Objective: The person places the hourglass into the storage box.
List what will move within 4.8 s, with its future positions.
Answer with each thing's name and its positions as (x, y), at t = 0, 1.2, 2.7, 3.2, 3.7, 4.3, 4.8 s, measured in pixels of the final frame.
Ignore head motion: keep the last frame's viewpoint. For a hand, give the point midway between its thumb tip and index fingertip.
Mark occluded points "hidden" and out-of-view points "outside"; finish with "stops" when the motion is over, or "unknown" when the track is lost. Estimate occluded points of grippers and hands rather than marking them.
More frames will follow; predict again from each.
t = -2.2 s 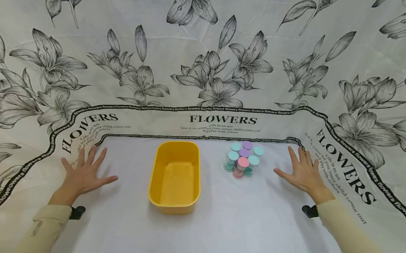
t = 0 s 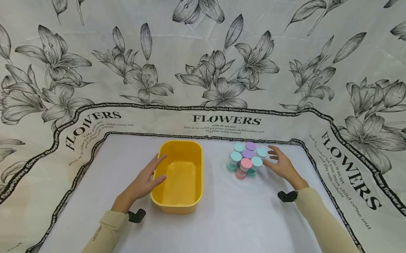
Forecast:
teal hourglass: (259, 157) (269, 151) (210, 132) (187, 140) (178, 149) (174, 159) (174, 163)
right hand: (270, 152) (278, 146) (218, 127) (194, 136) (185, 146) (181, 155) (180, 161)

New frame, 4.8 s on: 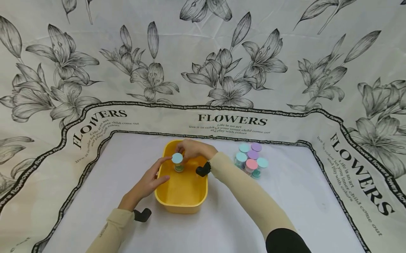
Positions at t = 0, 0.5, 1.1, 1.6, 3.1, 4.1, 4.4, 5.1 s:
purple hourglass: (255, 150) (255, 150) (255, 150) (255, 150) (254, 151) (262, 141) (261, 136) (230, 134)
right hand: (184, 160) (185, 159) (193, 147) (238, 128) (260, 148) (268, 136) (267, 131) (235, 129)

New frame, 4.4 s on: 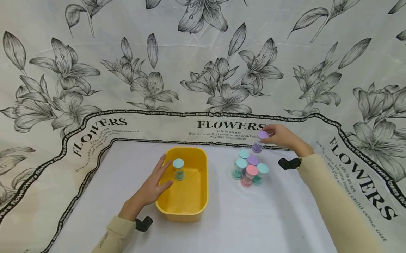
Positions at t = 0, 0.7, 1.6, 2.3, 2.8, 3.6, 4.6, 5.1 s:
purple hourglass: (260, 141) (229, 139) (192, 152) (189, 165) (192, 168) (190, 170) stops
right hand: (266, 136) (234, 134) (197, 147) (194, 161) (196, 165) (197, 166) (202, 147) (237, 141)

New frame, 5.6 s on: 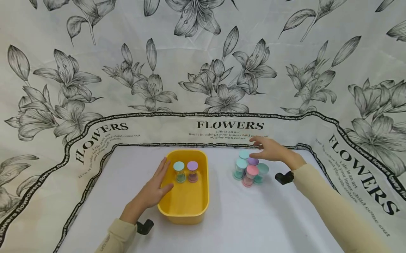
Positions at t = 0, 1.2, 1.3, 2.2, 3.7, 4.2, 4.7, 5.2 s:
teal hourglass: (261, 174) (260, 174) (261, 174) (267, 151) (185, 161) (178, 171) (177, 177) (178, 178)
right hand: (255, 148) (264, 170) (265, 170) (272, 146) (189, 156) (181, 170) (182, 175) (183, 176)

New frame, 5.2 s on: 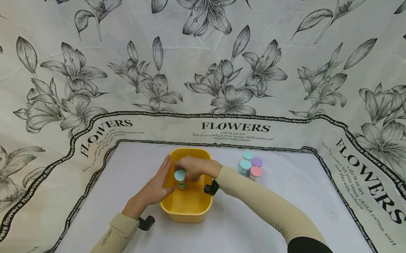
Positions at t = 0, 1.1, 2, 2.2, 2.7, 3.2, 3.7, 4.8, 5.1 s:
purple hourglass: (256, 165) (256, 165) (256, 165) (256, 165) (256, 165) (256, 165) (256, 165) (260, 164) (268, 161)
right hand: (186, 177) (189, 177) (218, 149) (238, 147) (267, 155) (274, 160) (267, 165) (266, 163) (274, 157)

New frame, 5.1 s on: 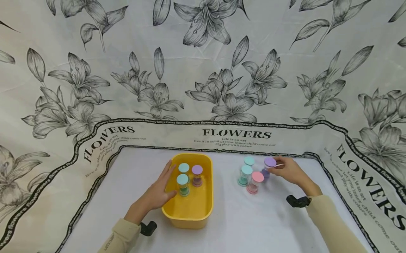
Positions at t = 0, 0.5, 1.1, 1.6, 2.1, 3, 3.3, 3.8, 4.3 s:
purple hourglass: (268, 167) (270, 158) (256, 151) (234, 150) (214, 152) (193, 171) (190, 176) (189, 183) (190, 185)
right hand: (274, 164) (277, 154) (263, 145) (239, 145) (220, 147) (198, 167) (197, 175) (196, 181) (197, 183)

